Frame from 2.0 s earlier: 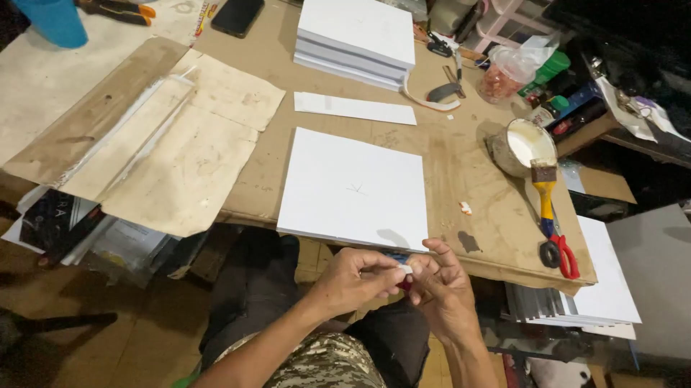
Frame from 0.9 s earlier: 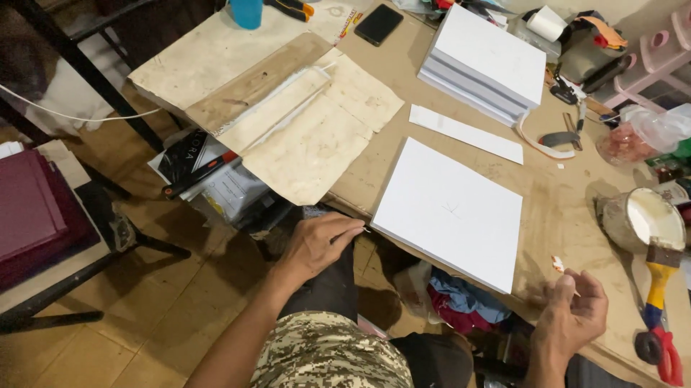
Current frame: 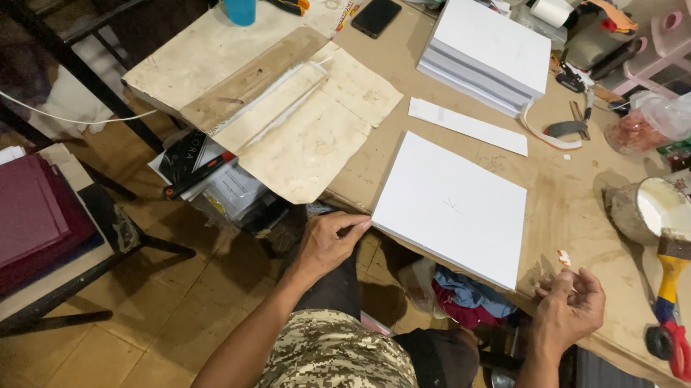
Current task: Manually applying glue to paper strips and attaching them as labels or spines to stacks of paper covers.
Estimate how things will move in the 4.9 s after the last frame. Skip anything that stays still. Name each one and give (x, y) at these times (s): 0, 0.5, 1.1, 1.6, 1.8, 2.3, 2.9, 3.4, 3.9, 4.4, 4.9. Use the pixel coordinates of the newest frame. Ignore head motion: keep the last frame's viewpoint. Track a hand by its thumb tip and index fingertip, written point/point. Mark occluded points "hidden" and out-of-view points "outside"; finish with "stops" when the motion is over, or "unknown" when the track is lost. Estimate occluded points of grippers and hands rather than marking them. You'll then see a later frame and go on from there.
small white and orange fabric piece: (564, 258) (564, 258) (564, 258) (564, 258) (564, 258) (564, 258) (571, 253) (564, 281) (533, 295) (514, 318) (503, 291)
left hand: (369, 226)/(370, 219) (369, 225)/(369, 215) (369, 225)/(368, 218) (370, 225)/(370, 219) (374, 226)/(371, 218) (372, 229)/(370, 223) (381, 229)/(381, 216) (550, 282)/(545, 264) (546, 291)/(541, 297) (486, 322)/(482, 308) (450, 329)/(449, 318)
right hand: (571, 275)/(578, 271) (571, 272)/(578, 271) (572, 273)/(579, 274) (573, 274)/(580, 272) (574, 274)/(579, 274) (598, 296)/(616, 288) (580, 261)/(589, 244) (576, 292)/(585, 275) (559, 311)/(559, 296) (531, 327)/(550, 320) (516, 298)/(542, 293)

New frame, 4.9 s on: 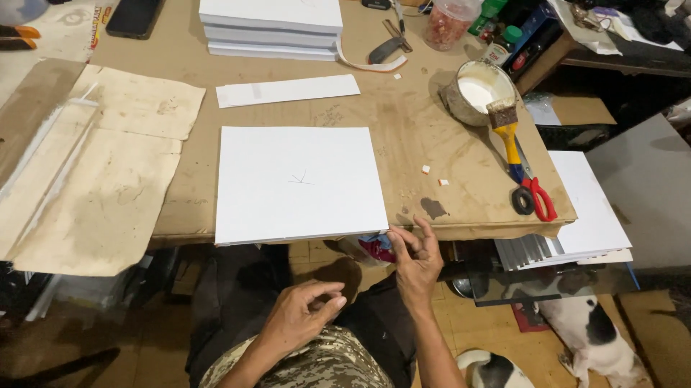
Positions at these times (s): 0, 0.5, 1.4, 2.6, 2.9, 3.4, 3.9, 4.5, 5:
left hand: (344, 299)/(346, 285) (340, 299)/(342, 285) (335, 297)/(339, 285) (216, 206)/(215, 195) (220, 210)/(215, 195) (232, 215)/(219, 195) (234, 217)/(218, 195) (235, 216)/(216, 196) (226, 216)/(218, 194)
right hand: (392, 235)/(413, 217) (392, 234)/(408, 220) (388, 234)/(404, 219) (399, 220)/(398, 204) (401, 238)/(400, 216) (389, 243)/(400, 225) (389, 243)/(402, 222) (387, 239)/(396, 222) (380, 245)/(393, 227)

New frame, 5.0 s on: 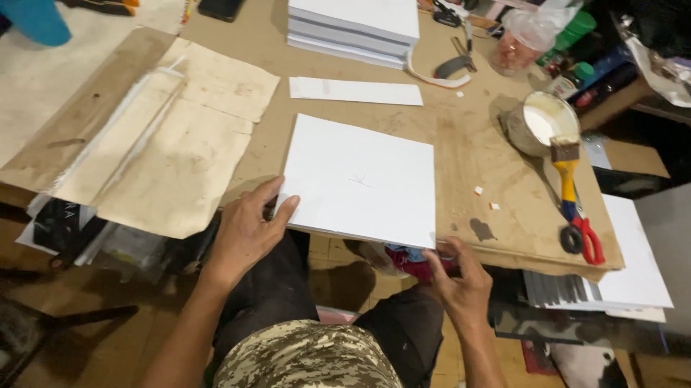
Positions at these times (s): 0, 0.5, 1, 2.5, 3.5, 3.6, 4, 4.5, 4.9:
white paper strip with red print: (356, 92) (362, 89) (364, 94) (383, 142) (387, 180) (386, 180) (381, 162) (454, 174) (431, 175)
white paper strip: hidden hidden hidden hidden hidden hidden hidden (354, 47) (367, 92)
left hand: (295, 201)/(283, 178) (298, 69)/(306, 75) (314, 90)/(310, 81) (358, 125)/(363, 122) (380, 150)/(390, 143) (382, 143)/(388, 148) (370, 95)/(368, 101) outside (332, 43)/(288, 29)
right hand: (426, 255)/(443, 240) (496, 196)/(496, 192) (493, 197)/(491, 198) (392, 137)/(414, 91) (402, 159)/(398, 127) (402, 158)/(398, 125) (387, 134)/(411, 107) (468, 145)/(496, 118) (452, 149)/(480, 130)

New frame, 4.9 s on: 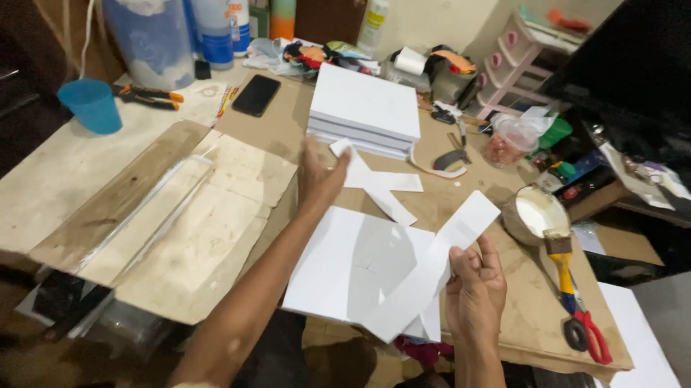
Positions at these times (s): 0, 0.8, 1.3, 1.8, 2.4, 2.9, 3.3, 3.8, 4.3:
white paper strip with red print: (434, 267) (196, 241) (86, 222) (163, 203) (156, 204) (146, 207) (153, 221) stops
left hand: (347, 151)/(309, 135) (116, 312)/(121, 307) (82, 303)/(96, 287) (90, 313)/(91, 295) (116, 307)/(102, 281) (103, 298)/(101, 273) (111, 296)/(103, 272) (119, 299)/(117, 267) (124, 299)/(121, 266)
right hand: (455, 252)/(479, 231) (207, 226)/(229, 239) (175, 181)/(163, 208) (168, 217)/(178, 219) (155, 215)/(170, 213) (147, 219)/(161, 215) (197, 169)/(204, 162) (189, 166)/(200, 160) (188, 165)/(200, 158)

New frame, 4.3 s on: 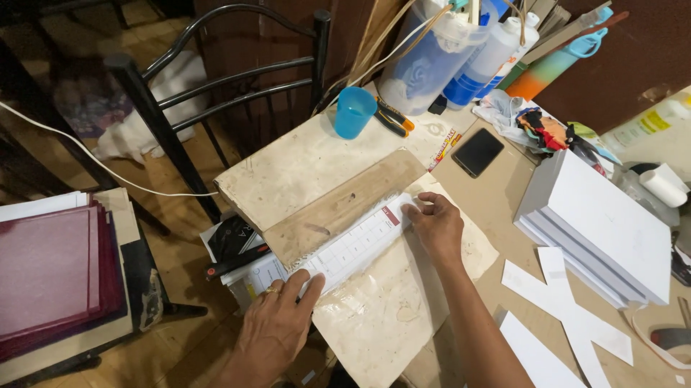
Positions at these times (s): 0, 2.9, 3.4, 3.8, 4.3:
white paper strip with red print: (356, 244) (363, 228) (363, 238) (356, 242) (366, 230)
yellow and blue glue brush: hidden outside (497, 267) (376, 223) (442, 170)
left hand: (303, 305)/(319, 277) (326, 311)/(310, 293) (313, 314)/(331, 269) (305, 297)/(321, 278) (309, 292)/(327, 270)
right hand: (406, 205)/(416, 201) outside (461, 275)/(476, 256) (362, 236)/(353, 232) (427, 180)/(437, 173)

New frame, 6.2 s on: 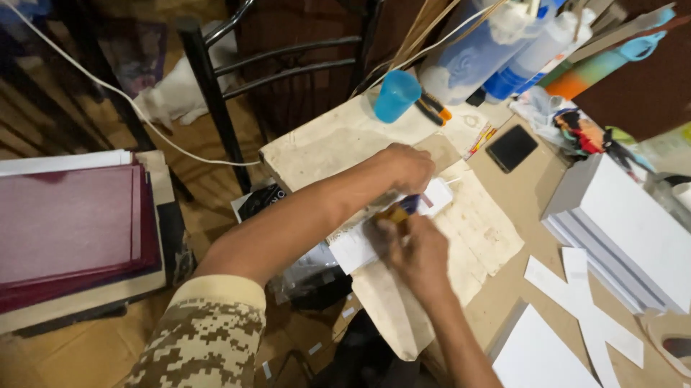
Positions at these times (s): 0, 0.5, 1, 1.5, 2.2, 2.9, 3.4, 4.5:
white paper strip with red print: (383, 226) (389, 222) (391, 226) (414, 235) (414, 235) (414, 235) (403, 238) (374, 199)
yellow and blue glue brush: (396, 213) (381, 230) (366, 249) (497, 229) (458, 182) (435, 202) (470, 171) outside
left hand: (418, 185)/(419, 186) (412, 193)/(409, 186) (413, 198)/(410, 190) (345, 260)/(360, 237) (321, 279)/(319, 265) (376, 346)/(394, 312) (326, 277)/(351, 268) unknown
right hand: (389, 229)/(396, 228) (367, 237)/(381, 233) (360, 268)/(347, 249) (470, 233)/(483, 220) (443, 191)/(449, 184) (421, 214)/(430, 204) (454, 184)/(463, 175) outside

